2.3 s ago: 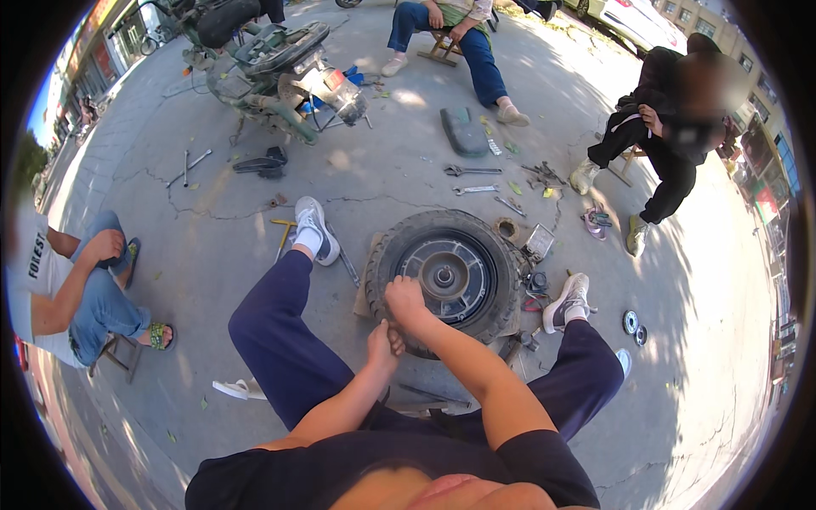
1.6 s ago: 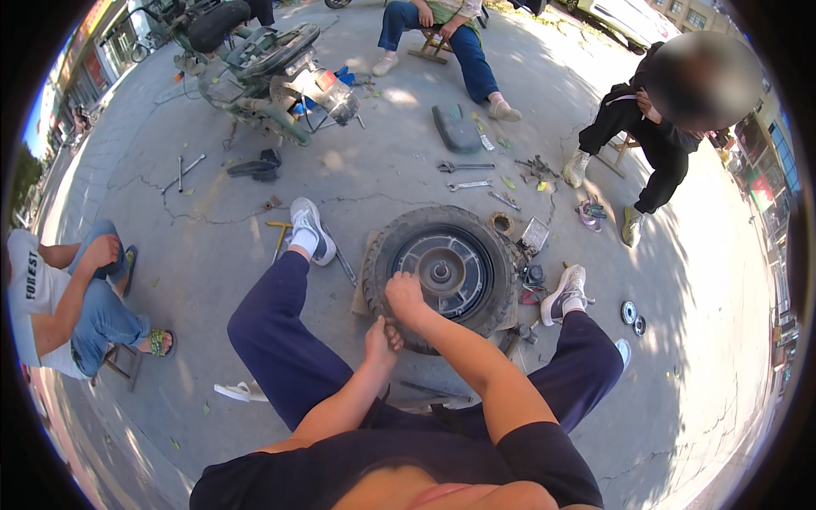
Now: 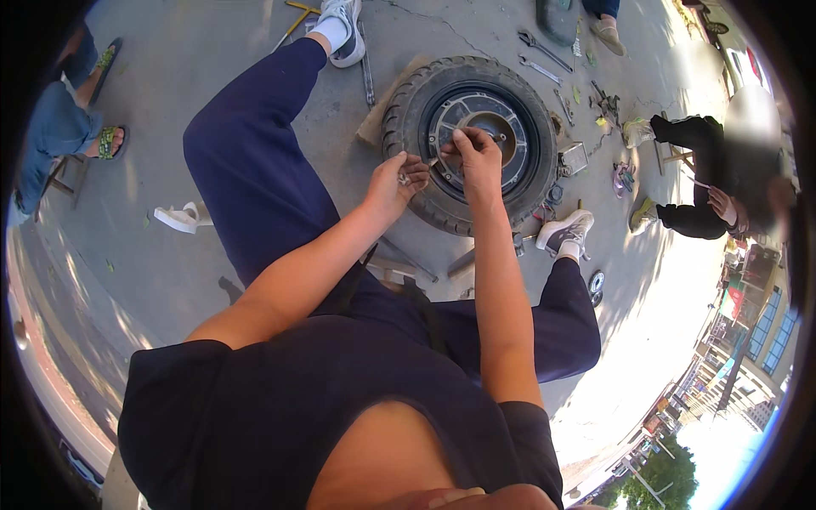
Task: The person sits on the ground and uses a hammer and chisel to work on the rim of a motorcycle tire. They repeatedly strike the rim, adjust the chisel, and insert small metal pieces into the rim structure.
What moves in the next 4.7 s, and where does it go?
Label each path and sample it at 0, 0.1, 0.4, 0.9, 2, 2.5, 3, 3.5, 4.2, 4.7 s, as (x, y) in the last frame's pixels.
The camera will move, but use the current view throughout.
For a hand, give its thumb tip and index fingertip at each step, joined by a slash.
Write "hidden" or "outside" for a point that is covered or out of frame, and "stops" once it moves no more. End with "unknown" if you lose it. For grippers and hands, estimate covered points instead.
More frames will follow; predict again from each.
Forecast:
handful of small metal bolts: (404, 178) (404, 179) (415, 184) (422, 189) (417, 177) (415, 177) (416, 178) (412, 167) (419, 171) (421, 181)
left hand: (401, 153)/(415, 158) (402, 153)/(416, 160) (412, 157)/(426, 165) (421, 163)/(434, 173) (412, 152)/(430, 161) (411, 152)/(428, 160) (412, 152)/(429, 160) (389, 137)/(425, 138) (405, 144)/(429, 148) (415, 151)/(439, 159)
right hand: (457, 132)/(455, 131) (458, 126)/(455, 124) (462, 100)/(458, 94) (451, 103)/(453, 98) (452, 97)/(453, 96) (449, 93)/(450, 95) (444, 100)/(448, 98) (430, 112)/(436, 106) (430, 171)/(425, 158) (491, 92)/(492, 88)

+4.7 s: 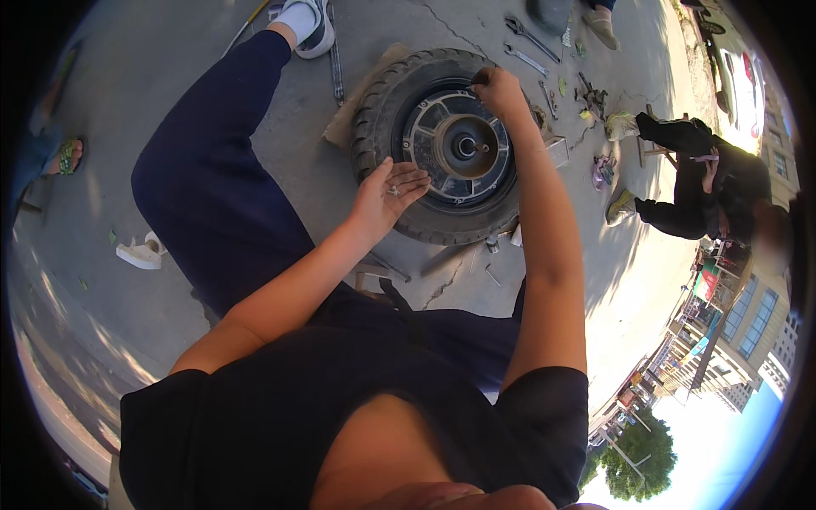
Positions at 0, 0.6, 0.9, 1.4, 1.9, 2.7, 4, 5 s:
handful of small metal bolts: (393, 191) (399, 199) (400, 199) (402, 193) (410, 204) (412, 210) hidden hidden
left hand: (387, 158)/(412, 166) (395, 169)/(419, 178) (396, 168)/(419, 178) (389, 158)/(425, 167) (390, 157)/(434, 169) (416, 184)/(435, 197) (424, 192)/(439, 205) (426, 174)/(445, 190)
right hand: (473, 88)/(474, 84) (463, 93)/(470, 87) (464, 93)/(474, 88) (480, 74)/(487, 84) (416, 212)/(410, 197) (509, 125)/(508, 121) (494, 109)/(492, 108) (514, 110)/(516, 110)

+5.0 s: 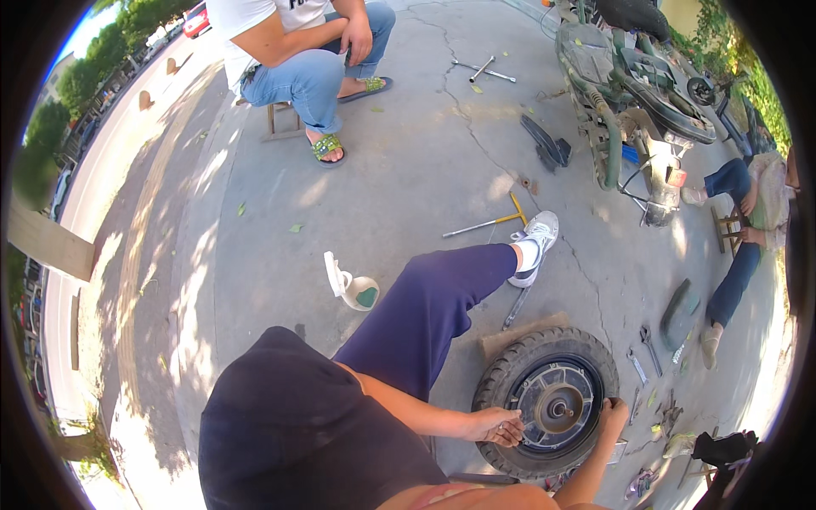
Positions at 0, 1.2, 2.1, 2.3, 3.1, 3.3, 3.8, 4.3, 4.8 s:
left hand: (520, 411)/(522, 430) (515, 419)/(519, 431) (504, 410)/(506, 421) (505, 411)/(507, 422) (506, 416)/(507, 426) (507, 417)/(508, 427) (502, 405)/(503, 416) unknown
right hand: (605, 401)/(606, 402) (598, 471)/(602, 463) (580, 427)/(582, 424) (578, 427)/(579, 424) (583, 427)/(583, 426) (580, 427)/(583, 426) (595, 442)/(596, 439) (506, 497)/(504, 496) (452, 455)/(453, 451)

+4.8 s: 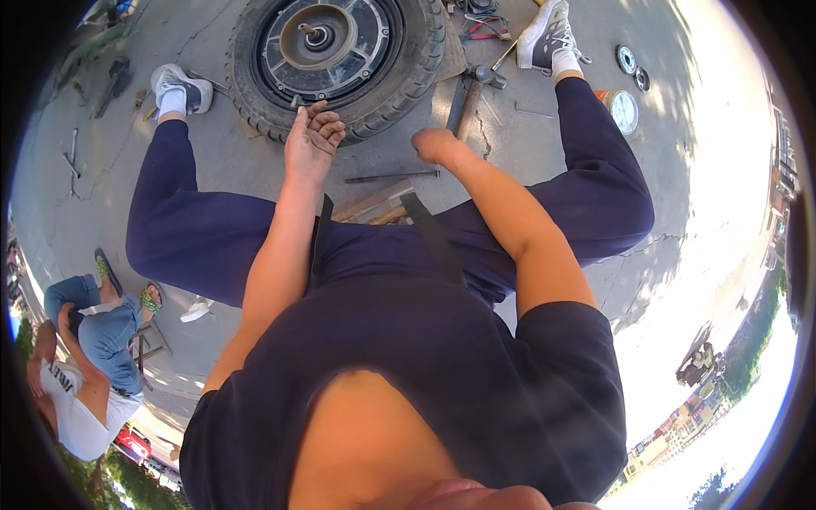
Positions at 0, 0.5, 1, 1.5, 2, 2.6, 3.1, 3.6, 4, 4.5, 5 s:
thin L-shaped hex key: (532, 112) (532, 112) (545, 122) (521, 95) (475, 50) (397, 59) (358, 72) (370, 65) (359, 70) hidden hidden
left hand: (299, 109)/(322, 105) (306, 109)/(329, 107) (308, 109)/(332, 106) (306, 109)/(331, 106) (313, 105)/(338, 101) (318, 101)/(343, 99) (354, 85)/(365, 81) (380, 68)/(380, 58) (373, 69)/(376, 60) (368, 66)/(368, 61) (371, 71)/(370, 54)
right hand: (426, 150)/(423, 147) (518, 117)/(521, 112) (519, 110)/(521, 110) (507, 110)/(515, 107) (493, 41)/(500, 19) (387, 54)/(377, 32) (374, 63)/(349, 48) (372, 63)/(394, 62) (362, 70)/(370, 57) (368, 58)/(369, 49) (355, 76)/(370, 66)

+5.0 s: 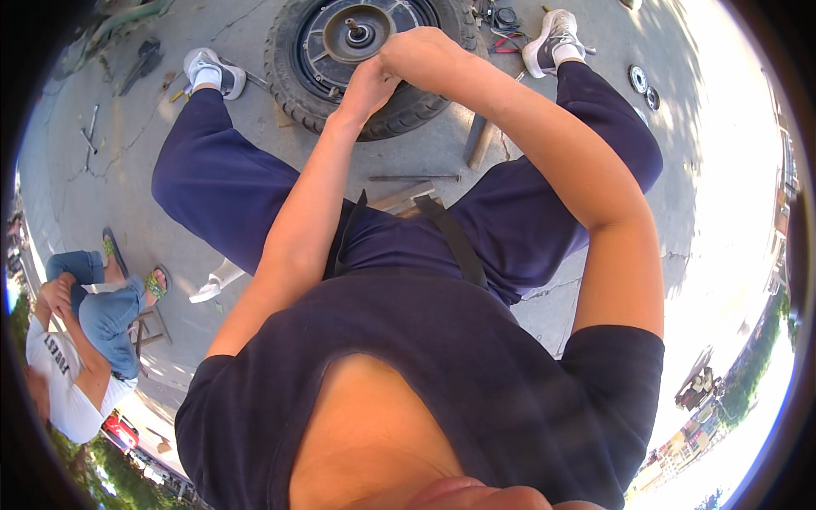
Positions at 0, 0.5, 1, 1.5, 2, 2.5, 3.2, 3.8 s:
right hand: (393, 74)/(407, 66) (406, 58)/(402, 51) (408, 70)/(410, 71) (403, 57)/(404, 58) (398, 69)/(405, 64) (392, 55)/(403, 63) (400, 69)/(407, 66) (408, 50)/(419, 54)

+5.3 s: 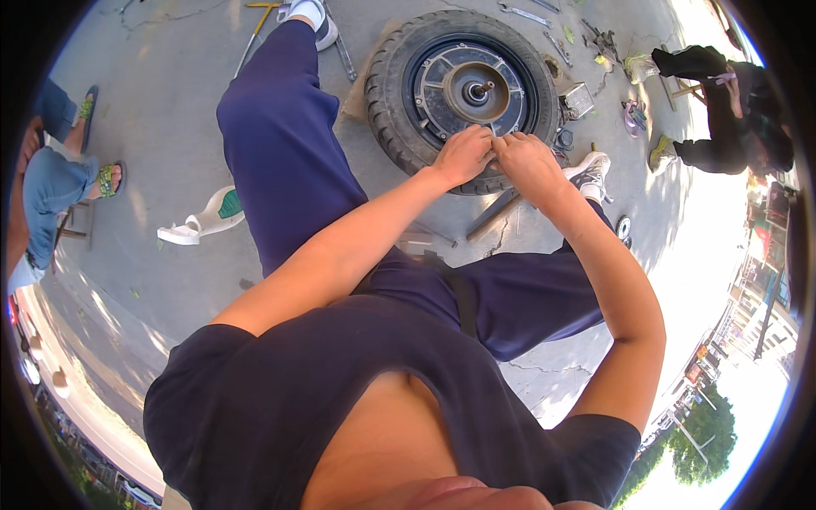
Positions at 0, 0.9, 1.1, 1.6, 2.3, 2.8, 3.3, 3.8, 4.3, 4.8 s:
thin L-shaped hex key: (493, 144) (492, 139) (485, 127) hidden hidden hidden hidden hidden hidden hidden
left hand: (488, 156)/(492, 148) (489, 154)/(492, 148) (483, 133)/(488, 125) (439, 120)/(443, 115) (442, 128)/(445, 123) (439, 126)/(441, 122) (431, 136)/(441, 127) (441, 127)/(441, 123) (443, 135)/(442, 118) (441, 126)/(439, 122)
right hand: (496, 159)/(502, 151) (498, 161)/(498, 154) (489, 137)/(489, 127) (444, 128)/(441, 115) (445, 133)/(449, 127) (454, 124)/(454, 122) (450, 137)/(447, 128) (450, 114)/(460, 114) (439, 122)/(442, 119) (452, 130)/(452, 126)

